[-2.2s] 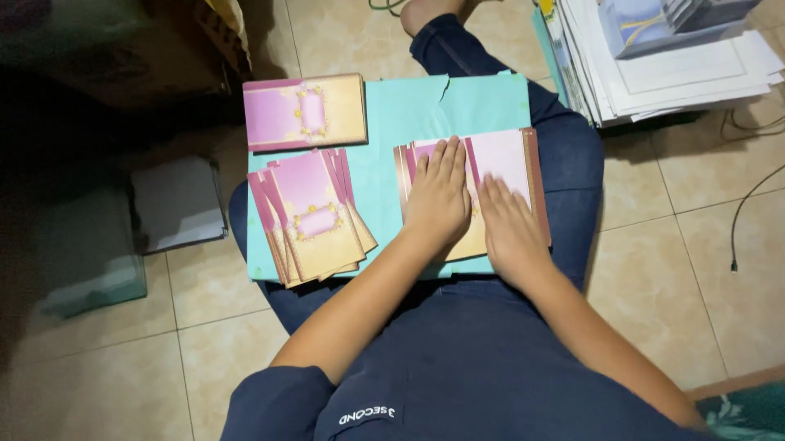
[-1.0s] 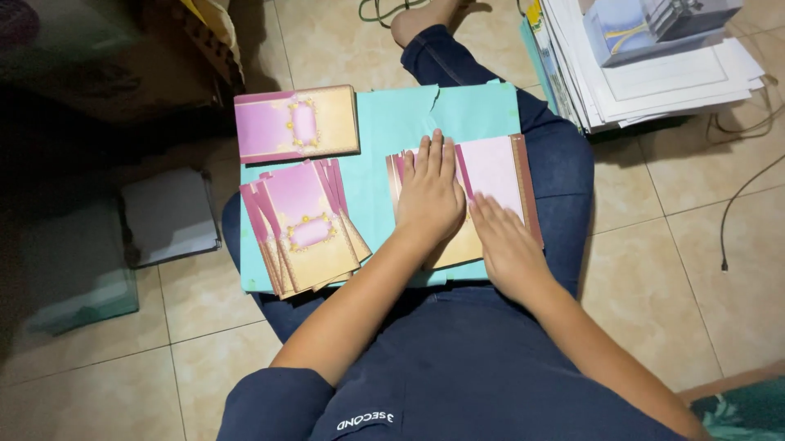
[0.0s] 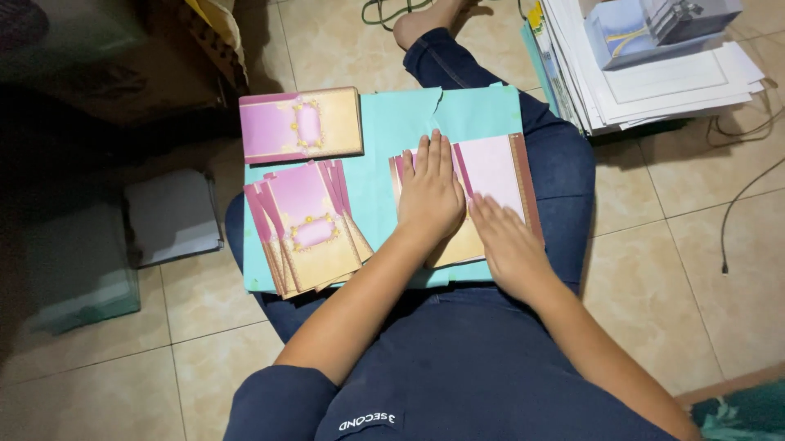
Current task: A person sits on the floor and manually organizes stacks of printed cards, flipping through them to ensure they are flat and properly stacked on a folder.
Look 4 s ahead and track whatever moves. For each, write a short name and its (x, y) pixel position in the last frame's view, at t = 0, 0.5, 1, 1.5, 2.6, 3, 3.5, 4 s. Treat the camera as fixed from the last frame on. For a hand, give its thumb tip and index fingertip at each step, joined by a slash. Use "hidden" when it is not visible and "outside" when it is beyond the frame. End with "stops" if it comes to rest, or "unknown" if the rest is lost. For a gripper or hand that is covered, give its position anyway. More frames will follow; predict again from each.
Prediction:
pink and gold printed card: (439, 206) (437, 206) (444, 207) (321, 222) (301, 229) stops
pink and gold printed card: (492, 174) (492, 174) (492, 174) (492, 174) (471, 202) (450, 206) (443, 207) (442, 207)
left hand: (452, 174)/(444, 139) (451, 175)/(443, 140) (474, 248)/(468, 196) (343, 270)/(366, 242) (450, 194)/(458, 172) (447, 180)/(440, 151) (452, 189)/(450, 149) (453, 189)/(446, 151)
right hand: (487, 231)/(468, 198) (481, 215)/(466, 182) (471, 176)/(458, 143) (513, 203)/(543, 172) (503, 218)/(479, 195) (472, 227)/(473, 201) (478, 204)/(460, 171) (474, 190)/(459, 155)

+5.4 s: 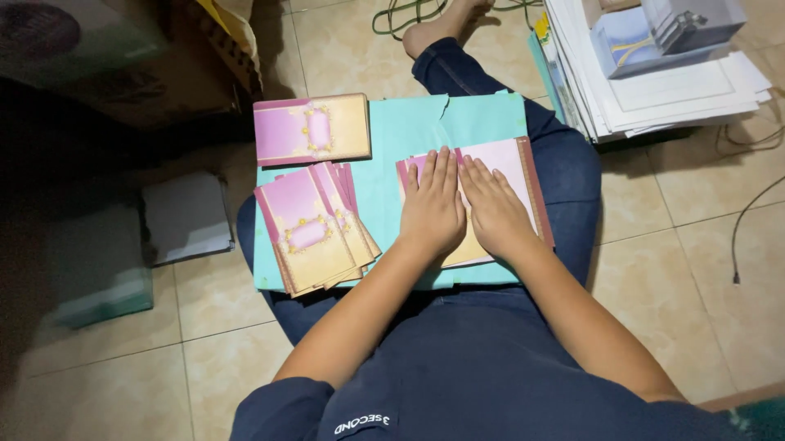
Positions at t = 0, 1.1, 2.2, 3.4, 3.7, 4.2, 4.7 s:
pink and gold printed card: (446, 208) (443, 210) (445, 210) (421, 235) (305, 233) stops
pink and gold printed card: (503, 163) (503, 163) (503, 163) (503, 163) (503, 163) (472, 201) (483, 196)
left hand: (456, 194)/(453, 157) (455, 183)/(452, 146) (452, 182)/(446, 146) (415, 288)/(436, 255) (327, 280)/(340, 244) (464, 226)/(464, 192) (477, 232)/(480, 195)
right hand: (480, 204)/(460, 168) (491, 237)/(471, 204) (489, 235)/(466, 204) (502, 184)/(499, 152) (507, 211)/(547, 181) (510, 215)/(543, 187) (546, 210)/(551, 193)

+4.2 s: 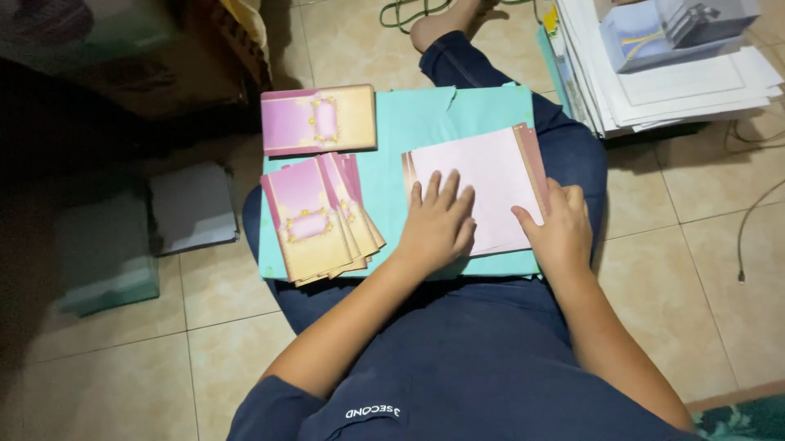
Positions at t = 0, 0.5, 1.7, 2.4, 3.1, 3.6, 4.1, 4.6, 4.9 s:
pink and gold printed card: (476, 194) (481, 191) (447, 199) stops
left hand: (467, 220)/(469, 186) (481, 227)/(485, 190) (462, 183)/(459, 148) (461, 182)/(458, 146) (463, 176)/(454, 142) stops
right hand: (514, 210)/(549, 184) (551, 206)/(557, 189) (483, 207)/(469, 176) (475, 177)/(467, 145) (481, 209)/(471, 175) (478, 193)/(469, 161) (476, 179)/(462, 148) (477, 184)/(468, 154) (482, 210)/(475, 177)

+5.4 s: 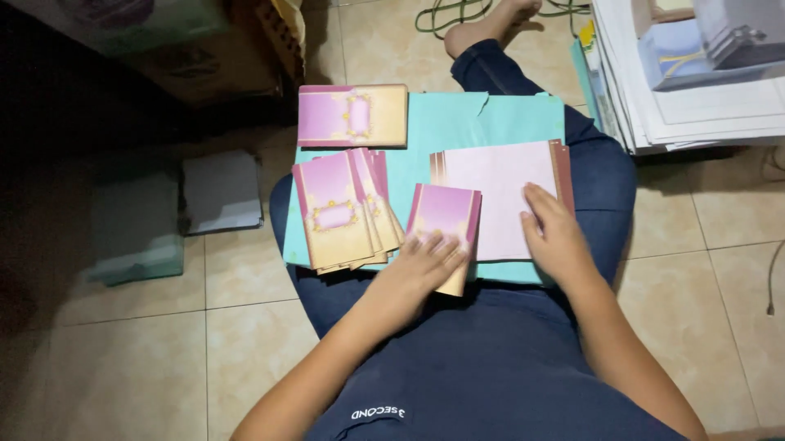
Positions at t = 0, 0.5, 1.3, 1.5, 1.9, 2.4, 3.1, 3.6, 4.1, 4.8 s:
pink and gold printed card: (442, 236) (326, 211) (333, 219) stops
pink and gold printed card: (500, 200) (500, 200) (500, 188) (497, 189) (487, 192) (463, 199) stops
left hand: (425, 277)/(464, 253) (402, 261)/(402, 218) (494, 230)/(493, 191) (492, 229)/(495, 193) (489, 226)/(496, 196) (481, 179)/(474, 146) (478, 179)/(479, 144) (478, 169)/(479, 139) (478, 167)/(473, 137) (485, 220)/(488, 185)
right hand: (525, 218)/(524, 191) (522, 213)/(563, 186) (554, 206)/(567, 185) (557, 203)/(569, 189) (536, 221)/(501, 195) (504, 217)/(490, 196) (495, 193)/(484, 161) (495, 204)/(487, 170) (496, 206)/(485, 175) (494, 180)/(489, 149)

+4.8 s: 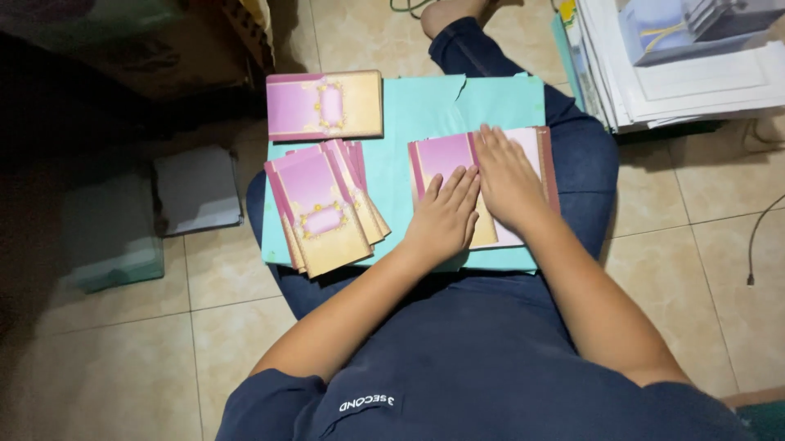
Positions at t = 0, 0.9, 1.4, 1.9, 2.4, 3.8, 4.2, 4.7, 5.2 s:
pink and gold printed card: (453, 194) (382, 217) (316, 217) stops
pink and gold printed card: (525, 147) (525, 147) (525, 147) (483, 187) (470, 192) (445, 194) stops
left hand: (476, 212)/(478, 176) (400, 260)/(424, 235) (401, 253)/(393, 215) (483, 211)/(482, 171) (467, 189)/(474, 169) (468, 173)/(472, 141) (460, 168)/(457, 130) stops
right hand: (484, 172)/(478, 139) (500, 210)/(492, 190) (519, 200)/(557, 173) (530, 203)/(547, 169) (492, 208)/(483, 185) (474, 210)/(470, 178) (487, 221)/(475, 188) (480, 203)/(471, 170) (478, 188)/(473, 156)

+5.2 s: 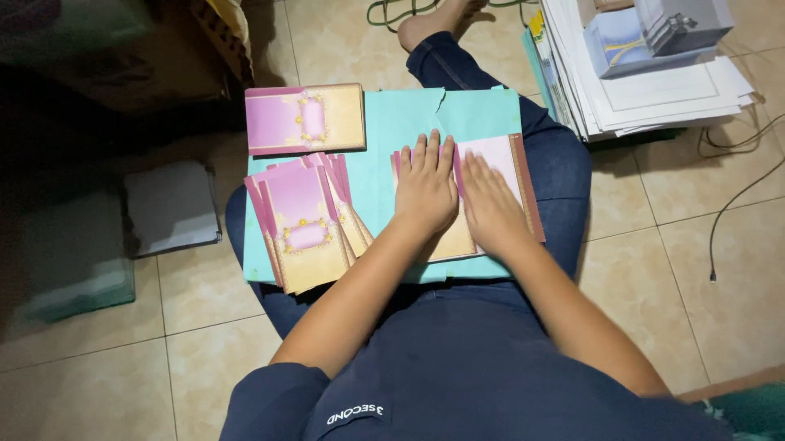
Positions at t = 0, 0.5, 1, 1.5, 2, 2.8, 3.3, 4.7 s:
pink and gold printed card: (435, 203) (438, 208) (427, 232) (307, 228) stops
pink and gold printed card: (497, 154) (497, 154) (497, 154) (497, 154) (468, 187) (439, 204) (435, 202) (447, 201)
left hand: (449, 175)/(448, 141) (462, 222)/(462, 184) (440, 275)/(461, 246) (383, 276)/(378, 231) (470, 208)/(467, 171) (460, 180)/(458, 147) (450, 177)/(449, 145) (460, 182)/(455, 147)
right hand: (467, 196)/(462, 164) (466, 180)/(460, 147) (479, 167)/(473, 137) (499, 208)/(535, 179) (501, 210)/(529, 177) (477, 220)/(462, 196) (474, 208)/(461, 175) (468, 181)/(461, 147)

